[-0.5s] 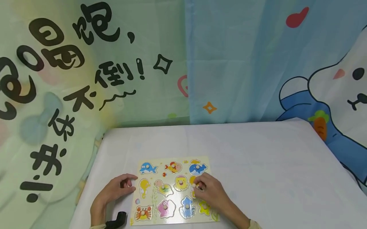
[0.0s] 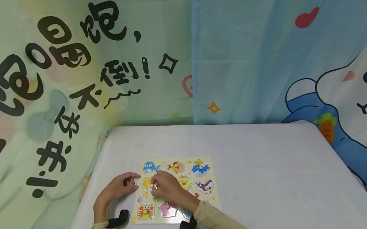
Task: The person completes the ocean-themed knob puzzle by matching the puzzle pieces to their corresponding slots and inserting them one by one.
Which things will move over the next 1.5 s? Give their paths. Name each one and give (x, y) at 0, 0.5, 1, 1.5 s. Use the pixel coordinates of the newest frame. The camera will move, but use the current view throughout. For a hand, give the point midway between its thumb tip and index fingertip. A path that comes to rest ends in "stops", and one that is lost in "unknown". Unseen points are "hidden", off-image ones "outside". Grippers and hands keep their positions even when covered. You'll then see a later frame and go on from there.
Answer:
yellow seahorse puzzle piece: (153, 186) (145, 185) (145, 186) hidden

